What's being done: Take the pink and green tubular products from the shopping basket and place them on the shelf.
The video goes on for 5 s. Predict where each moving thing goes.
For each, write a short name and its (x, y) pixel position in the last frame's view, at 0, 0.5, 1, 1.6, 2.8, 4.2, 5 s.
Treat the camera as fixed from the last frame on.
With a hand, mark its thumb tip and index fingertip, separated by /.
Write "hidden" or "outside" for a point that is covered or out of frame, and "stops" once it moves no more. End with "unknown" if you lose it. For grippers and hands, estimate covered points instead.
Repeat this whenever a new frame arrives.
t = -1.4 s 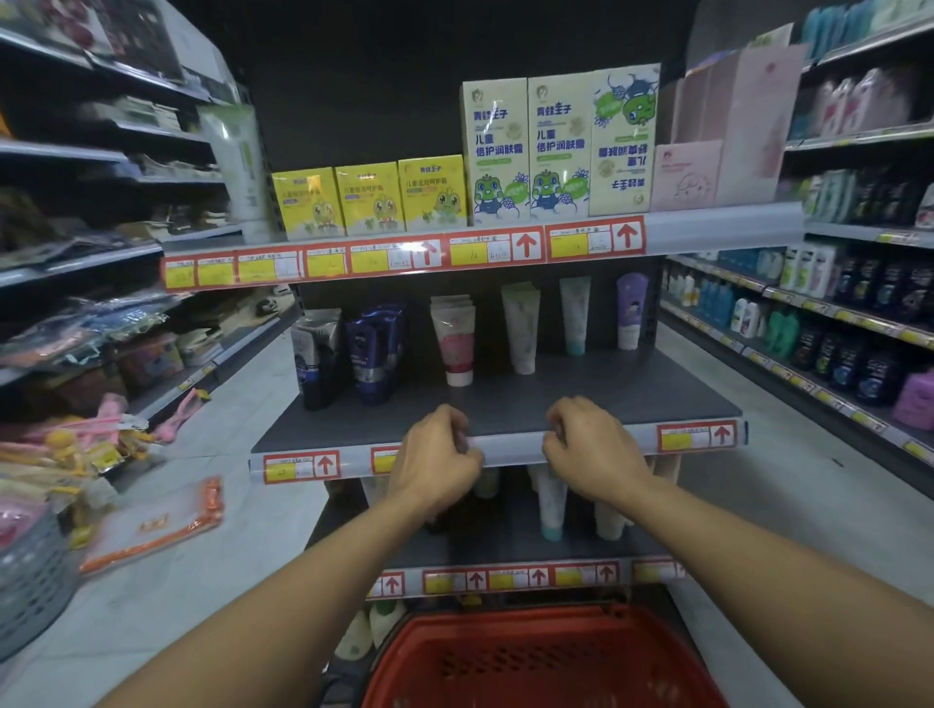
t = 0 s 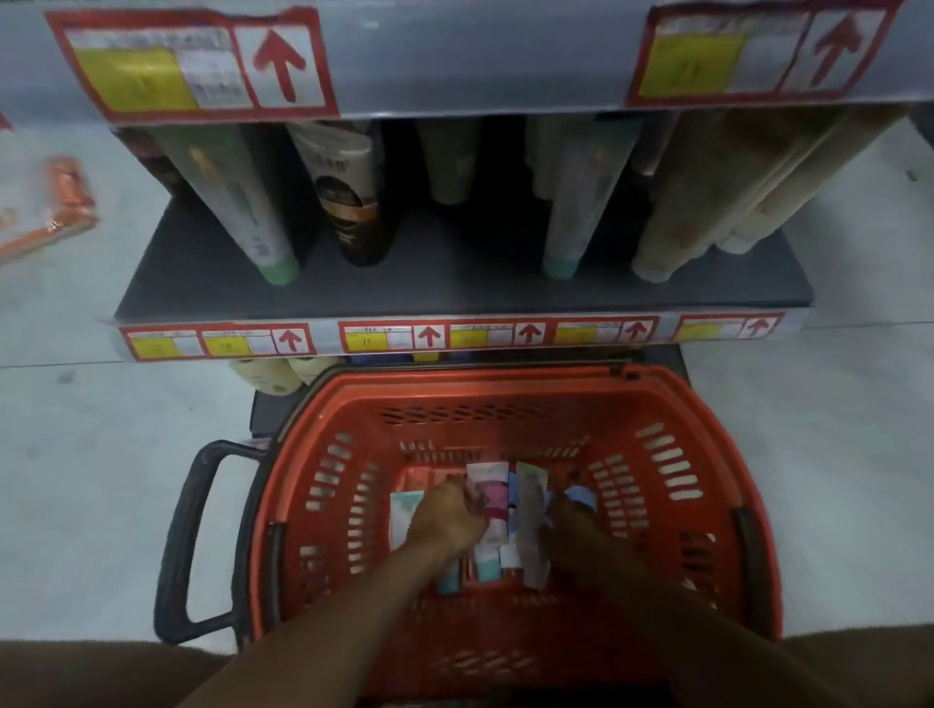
pink and white Softto tube: (490, 499) (489, 489) (484, 484) (480, 447) outside outside outside
green and white tube: (533, 518) (530, 499) (532, 486) (551, 451) outside outside outside
left hand: (477, 512)/(477, 513) (517, 515)/(474, 500) (509, 522)/(469, 498) (513, 500)/(462, 470) outside outside outside
right hand: (543, 528)/(551, 517) (518, 529)/(538, 522) (522, 529)/(538, 500) (538, 515)/(560, 495) outside outside outside

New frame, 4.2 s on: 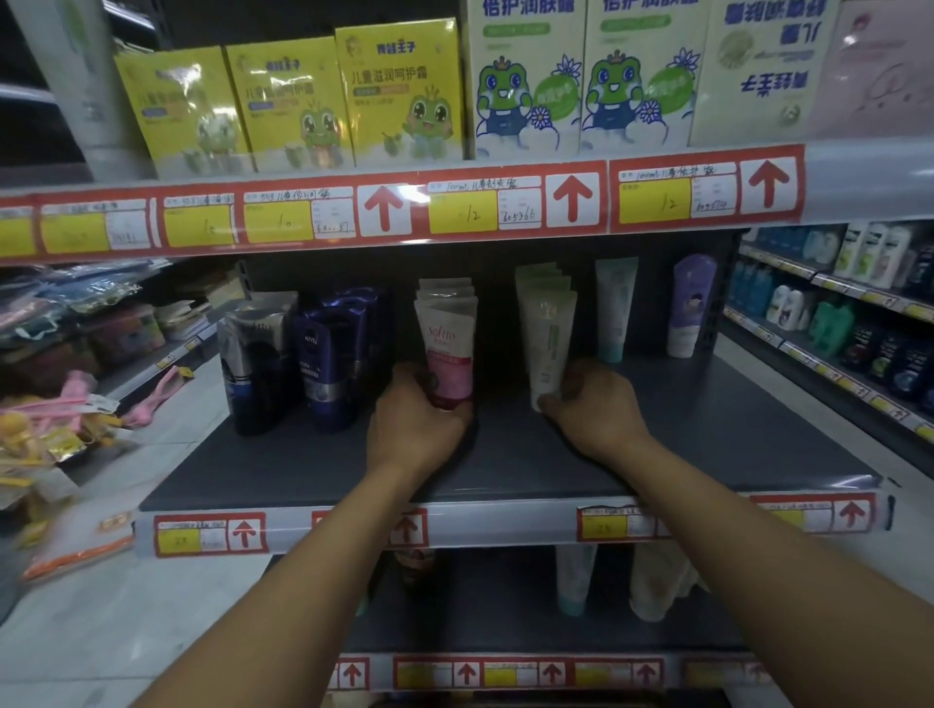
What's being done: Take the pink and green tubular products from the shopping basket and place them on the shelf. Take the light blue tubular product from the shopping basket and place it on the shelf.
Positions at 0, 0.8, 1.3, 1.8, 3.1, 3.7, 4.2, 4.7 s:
left hand: (475, 399)/(436, 377) (460, 427)/(414, 391) (476, 542)/(457, 474) outside/(503, 675) outside outside outside outside
right hand: (541, 401)/(558, 382) (557, 414)/(575, 385) (633, 497)/(622, 464) outside/(602, 701) unknown

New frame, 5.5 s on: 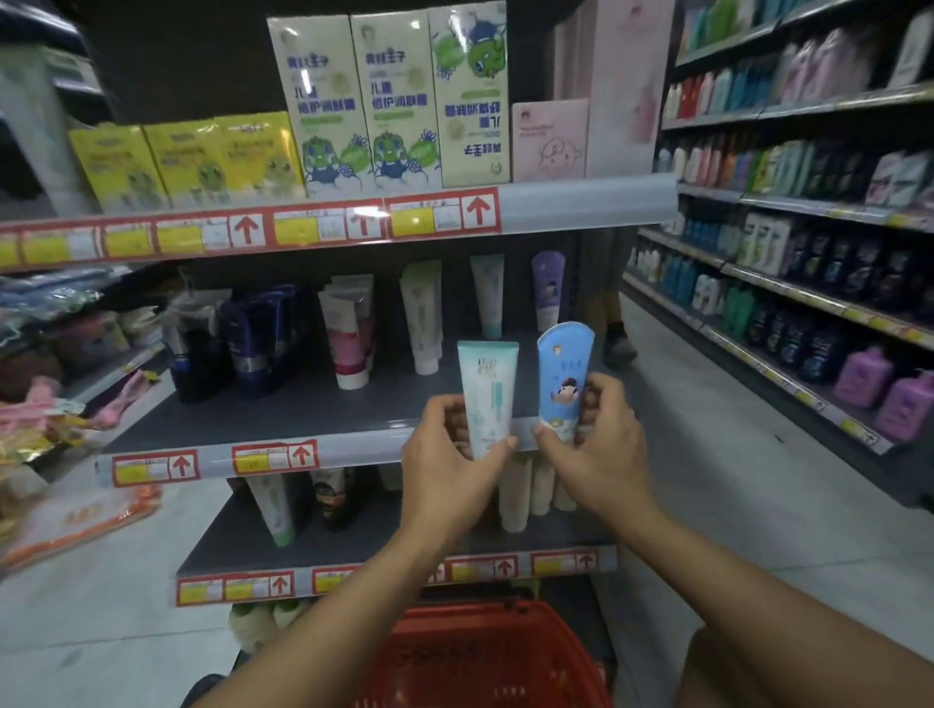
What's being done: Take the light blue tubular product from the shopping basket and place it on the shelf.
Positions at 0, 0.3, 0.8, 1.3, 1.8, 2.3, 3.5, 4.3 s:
white tube with teal cap: (489, 396) (493, 330) (501, 338) (498, 311) (493, 296) stops
light blue cartoon tube: (563, 381) (580, 329) (573, 336) (555, 306) (553, 290) stops
left hand: (513, 441)/(475, 405) (520, 361)/(479, 335) (528, 378)/(485, 354) (516, 352)/(479, 333) (511, 335)/(479, 324) (507, 334)/(478, 324) (486, 372)/(478, 354) (372, 638)/(370, 617)
right hand: (535, 430)/(575, 385) (555, 369)/(594, 332) (552, 380)/(589, 351) (539, 350)/(560, 336) (540, 338)/(566, 319) (542, 337)/(565, 321) (523, 365)/(530, 343) (433, 635)/(432, 625)

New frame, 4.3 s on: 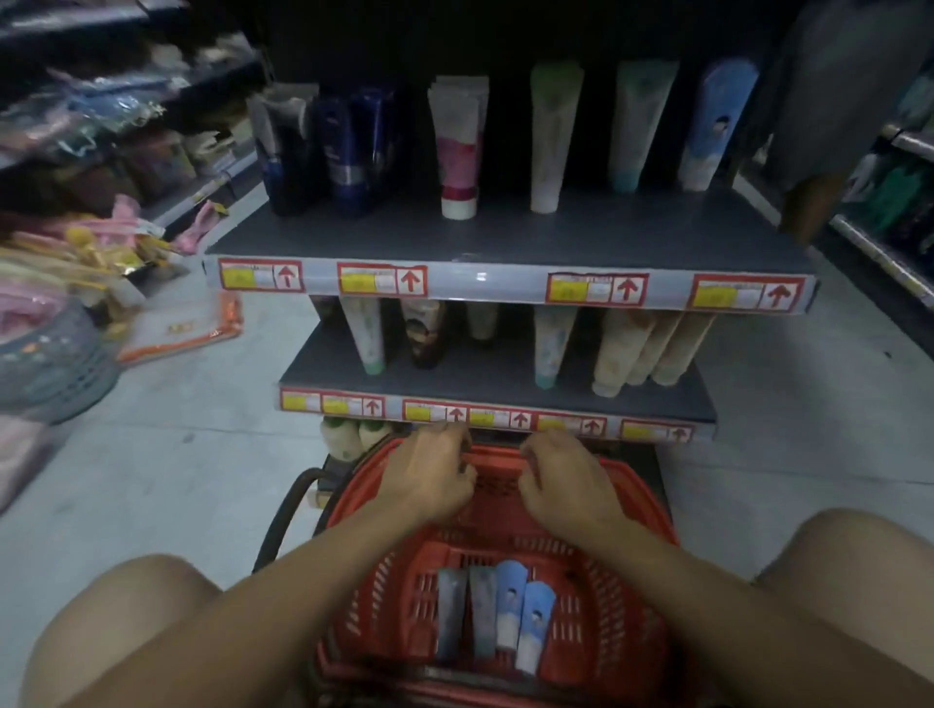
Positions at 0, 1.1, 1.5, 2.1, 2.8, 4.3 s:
white tube with teal cap: (450, 612) (450, 612) (451, 603) (479, 542) (572, 419) (648, 139)
light blue cartoon tube: (536, 625) (536, 625) (541, 618) (545, 555) (649, 419) (741, 142)
left hand: (470, 464)/(467, 447) (463, 631)/(441, 610) (467, 626)/(455, 607) (497, 571)/(480, 555) (601, 467)/(556, 445) (663, 184)/(621, 153)

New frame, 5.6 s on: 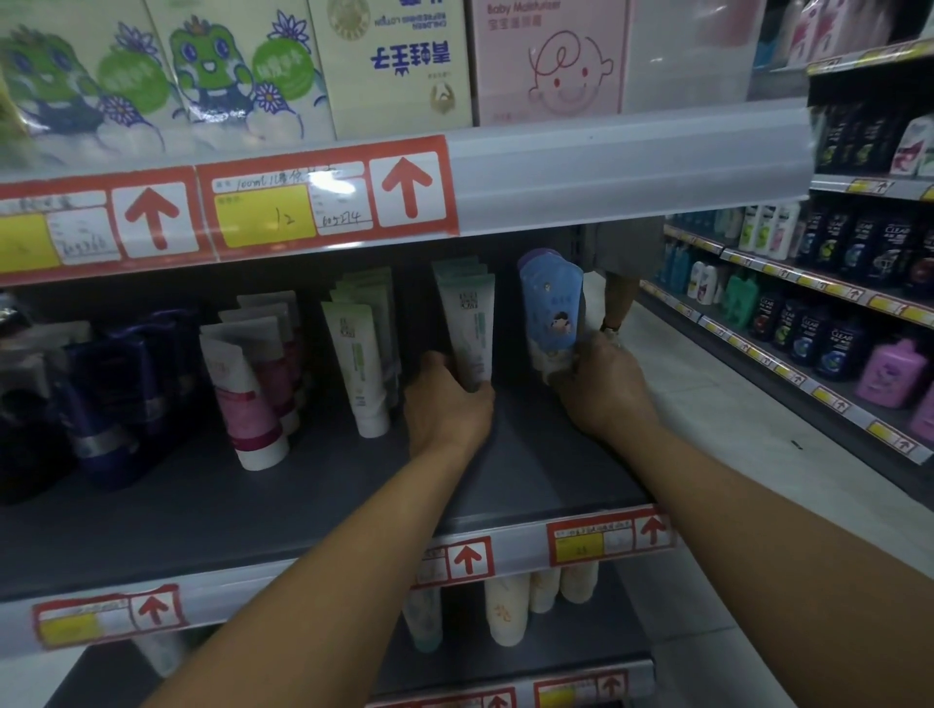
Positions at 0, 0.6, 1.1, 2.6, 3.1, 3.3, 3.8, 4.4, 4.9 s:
left hand: (485, 379)/(453, 367) (487, 406)/(441, 372) (452, 465)/(441, 421) outside outside outside outside outside outside
right hand: (554, 373)/(574, 353) (564, 399)/(585, 361) (526, 461)/(523, 429) unknown

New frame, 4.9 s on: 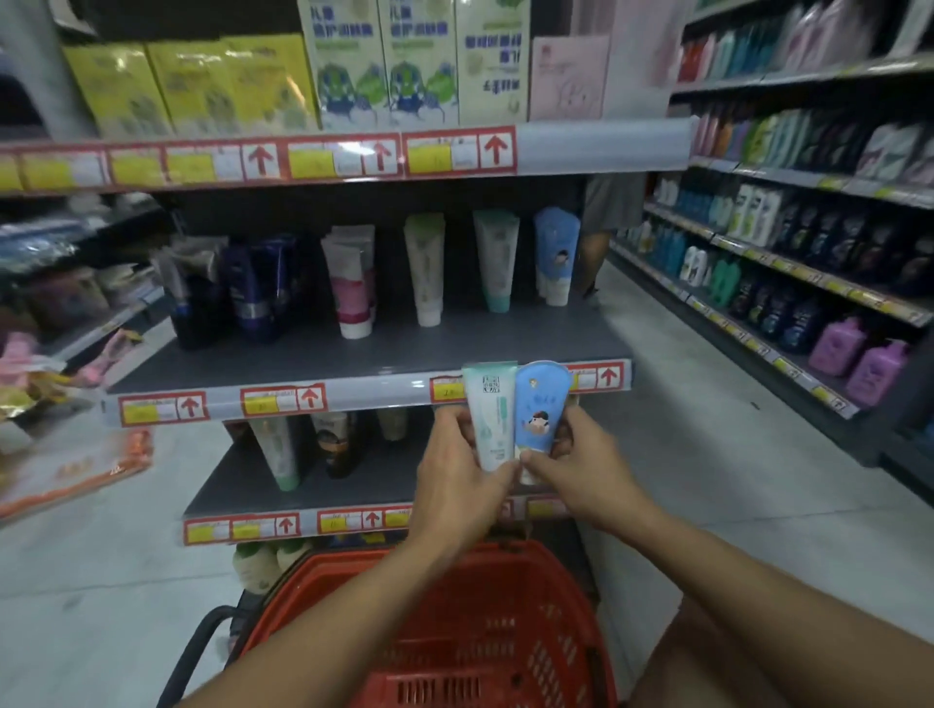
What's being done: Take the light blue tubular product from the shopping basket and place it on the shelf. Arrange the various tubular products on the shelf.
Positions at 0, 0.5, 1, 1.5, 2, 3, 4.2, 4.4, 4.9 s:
white tube with teal cap: (493, 415) (522, 276) (509, 278) stops
light blue cartoon tube: (540, 415) (582, 281) (571, 277) (556, 266) (555, 261) (522, 253) hidden hidden hidden
left hand: (524, 456)/(480, 423) (544, 323)/(504, 283) (522, 319)/(492, 282) (519, 321)/(497, 296) (514, 321)/(483, 297) (337, 334)/(343, 321) (205, 334)/(155, 301) (203, 330)/(173, 315) (205, 329)/(176, 316)
right hand: (524, 458)/(537, 429) (558, 323)/(577, 297) (554, 329)/(573, 309) (538, 320)/(561, 300) (534, 321)/(567, 293) (394, 331)/(391, 304) (226, 336)/(278, 298) (240, 335)/(275, 303) (244, 333)/(278, 312)

